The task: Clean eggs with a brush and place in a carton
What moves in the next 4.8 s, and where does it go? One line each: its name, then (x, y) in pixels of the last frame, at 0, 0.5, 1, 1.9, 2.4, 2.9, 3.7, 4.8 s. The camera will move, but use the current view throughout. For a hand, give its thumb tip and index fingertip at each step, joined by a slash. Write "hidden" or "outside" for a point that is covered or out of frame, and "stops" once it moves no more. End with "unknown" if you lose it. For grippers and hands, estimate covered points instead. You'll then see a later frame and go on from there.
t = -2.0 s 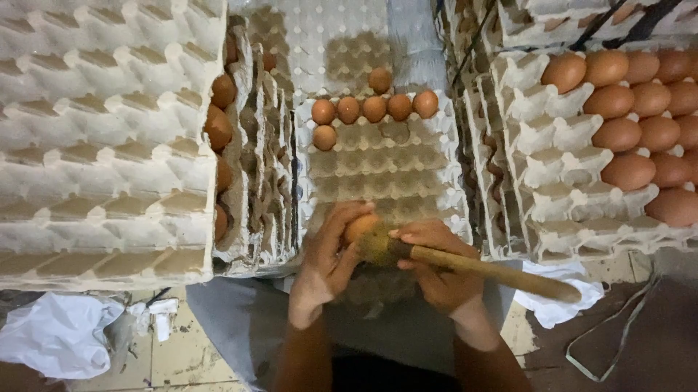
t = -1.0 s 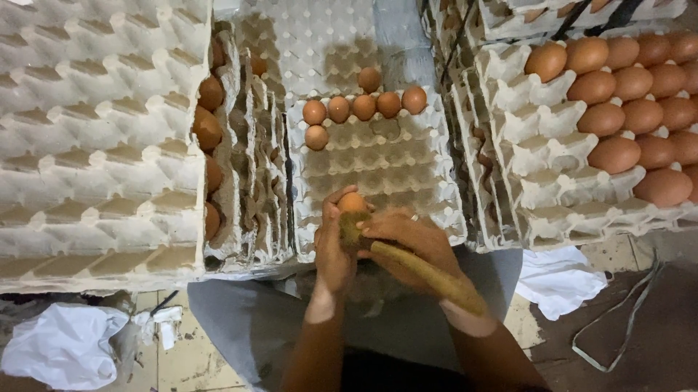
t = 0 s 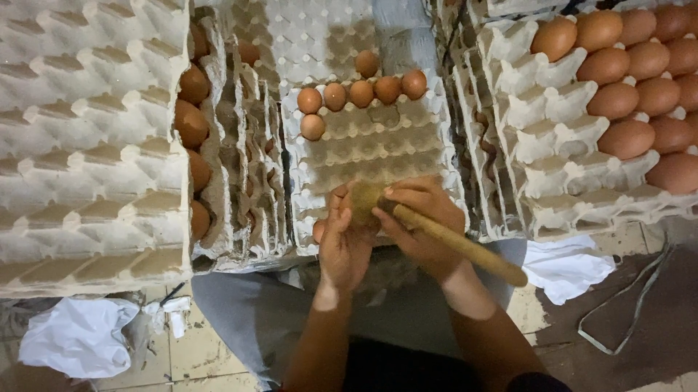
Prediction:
wooden-handled brush: (440, 234) (432, 239) (420, 265) (494, 212) (494, 242) (480, 244) (481, 240) (476, 282)
brown egg: (358, 203) (357, 200) (357, 198) (378, 212) (381, 214) (370, 204) (372, 210) (378, 229)
left hand: (342, 207)/(352, 182) (339, 203)/(350, 181) (336, 206)/(358, 184) (383, 232)/(370, 195) (387, 226)/(382, 201) (374, 220)/(362, 185) (366, 219)/(359, 189) (401, 202)/(404, 175)
right hand: (379, 209)/(388, 203) (375, 225)/(381, 206) (373, 240)/(368, 228) (409, 205)/(421, 189) (405, 240)/(411, 222) (393, 240)/(402, 224) (410, 206)/(426, 193) (412, 267)/(421, 254)

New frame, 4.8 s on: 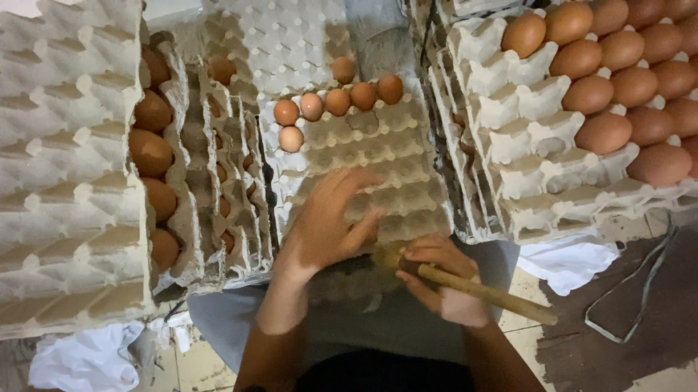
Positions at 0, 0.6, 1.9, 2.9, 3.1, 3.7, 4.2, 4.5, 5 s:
wooden-handled brush: (464, 285) (425, 308) (468, 270) (433, 236) (416, 256) (419, 272) (402, 270) (396, 278) (412, 254)
brown egg: (603, 133) hidden (336, 228) (341, 228) (340, 229) (341, 224) (339, 221) stops
left hand: (381, 210)/(382, 183) (669, 108)/(680, 114) (349, 240)/(329, 223) (351, 237)/(344, 212) (350, 239)/(345, 213) (323, 230)/(339, 202) (334, 224)/(345, 205) (316, 220)/(334, 196) (321, 215)/(350, 198)
right hand: (400, 274)/(407, 260) (389, 304)/(389, 295) (400, 240)/(414, 227) (370, 230)/(375, 220) (356, 249)/(361, 242) (366, 255)/(360, 246) (365, 252)/(360, 245) (358, 265)/(349, 253) (372, 244)/(368, 234)

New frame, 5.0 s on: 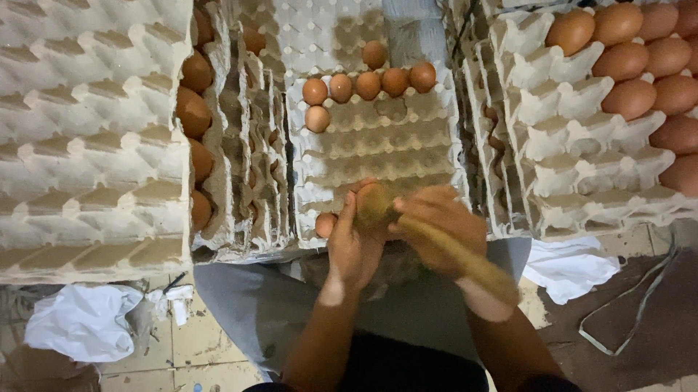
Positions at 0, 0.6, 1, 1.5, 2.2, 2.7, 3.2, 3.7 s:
wooden-handled brush: (442, 242) (490, 238) (470, 241) (472, 197) (454, 235) (448, 258) (536, 226) (546, 262)
brown egg: (371, 199) (379, 196) (384, 201) (381, 204) (375, 202) (378, 203) (382, 209) hidden
left hand: (348, 195)/(379, 181) (382, 212)/(380, 178) (386, 211)/(377, 182) (389, 218)/(379, 183) (362, 210)/(378, 183) (362, 208)/(384, 194) (392, 225)/(375, 187) (411, 235)/(408, 206)
right hand: (400, 228)/(398, 218) (408, 227)/(420, 215) (396, 235)/(407, 231) (420, 186)/(434, 183) (410, 212)/(409, 198) (404, 230)/(401, 216) (454, 199)/(477, 186) (454, 223)/(479, 210)

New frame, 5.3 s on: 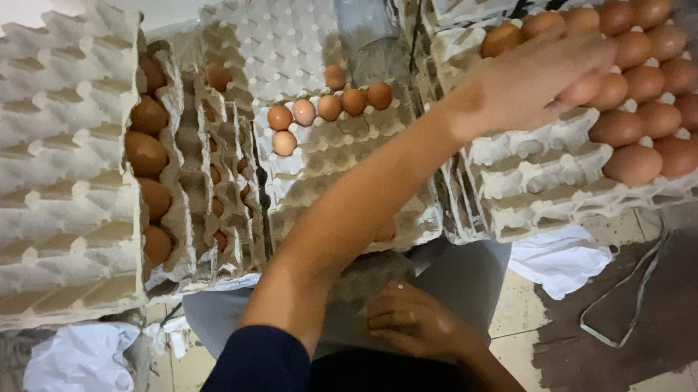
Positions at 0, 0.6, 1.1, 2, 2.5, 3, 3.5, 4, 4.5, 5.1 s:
wooden-handled brush: (390, 320) (380, 313) (460, 275) (416, 255) (416, 267) (423, 260) (412, 252) (421, 258) (418, 267) (437, 230)
brown egg: (578, 89) (335, 183) (328, 220) (326, 221) (336, 217) (338, 219) (344, 217) (345, 218) (346, 222) (349, 217)
left hand: (579, 94)/(603, 70) (355, 196)/(331, 164) (349, 234)/(325, 204) (318, 225)/(333, 197) (327, 218)/(343, 194) (324, 218)/(345, 193) (331, 217)/(350, 193) (336, 218)/(355, 195) (337, 221)/(358, 203) (361, 234)/(346, 201)
right hand: (373, 335)/(367, 331) (362, 327)/(358, 326) (392, 264)/(403, 253) (359, 233)/(361, 226) (362, 243)/(358, 232) (367, 238)/(365, 231) (373, 231)/(364, 216) (374, 236)/(368, 223) (369, 245)/(361, 236) (388, 216)/(385, 207)

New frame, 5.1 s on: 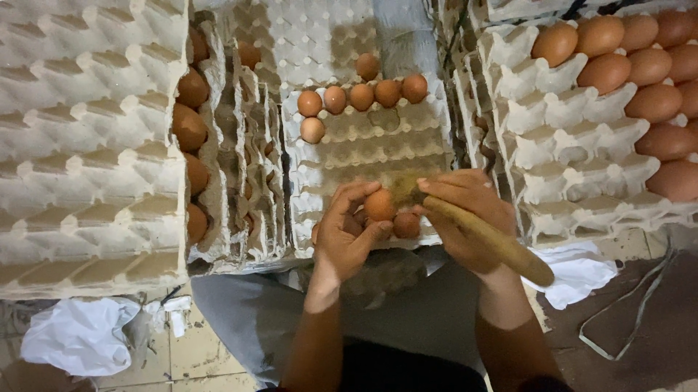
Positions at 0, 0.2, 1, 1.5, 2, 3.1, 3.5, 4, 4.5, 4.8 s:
wooden-handled brush: (474, 225) (465, 236) (468, 241) (550, 275) (572, 304) (499, 347) (496, 342) (522, 290) (487, 282) (492, 270)
brown egg: (381, 205) (380, 209) (371, 197) (418, 220) hidden hidden hidden (448, 233) hidden hidden
brown egg: (555, 44) (555, 44) (555, 44) (555, 44) (555, 44) (557, 16) (558, 5) (372, 203) (375, 232) (380, 233)
left hand: (388, 223)/(375, 188) (386, 227)/(372, 189) (357, 201)/(369, 178) (423, 232)/(414, 197) (434, 231)/(431, 217) (566, 31)/(589, 10) (576, 23)/outside (389, 212)/(373, 189) (388, 246)/(373, 216) (386, 244)/(378, 212)
right hand: (422, 207)/(421, 198) (419, 208)/(418, 204) (417, 210)/(419, 199) (463, 223)/(488, 214) (488, 248)/(516, 242) (452, 341)/(460, 326) (442, 333)/(446, 317) (465, 278)/(474, 258) (425, 252)/(424, 240) (429, 245)/(427, 235)

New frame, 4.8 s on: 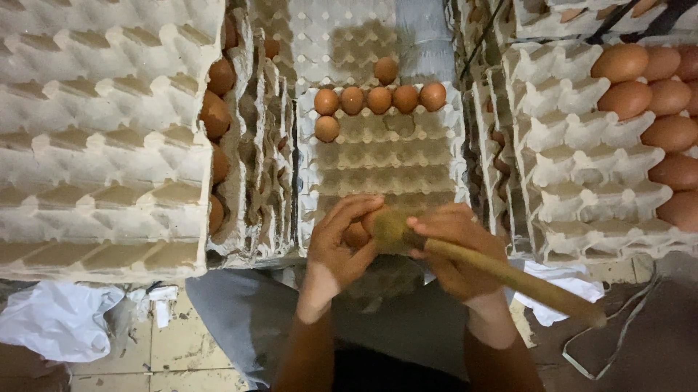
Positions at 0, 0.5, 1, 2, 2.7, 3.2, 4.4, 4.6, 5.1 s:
wooden-handled brush: (485, 265) (474, 228) (433, 275) (459, 255) (463, 244) (502, 251) (473, 246) (439, 278) (437, 265)
brown egg: (377, 221) (370, 212) (371, 206) (373, 211) (374, 205) (383, 207) (382, 209) (373, 210) (373, 209)
left hand: (382, 234)/(378, 200) (359, 216)/(370, 187) (352, 206)/(373, 184) (355, 210)/(374, 187) (367, 209)/(381, 187) (391, 226)/(377, 190) (359, 206)/(380, 184) (355, 208)/(374, 185) (358, 212)/(378, 192)
right hand: (426, 237)/(424, 226) (403, 214)/(411, 203) (388, 247)/(386, 240) (406, 231)/(405, 217) (416, 224)/(416, 218) (428, 223)/(426, 222) (413, 224)/(415, 216) (398, 246)/(393, 234) (397, 247)/(393, 228)

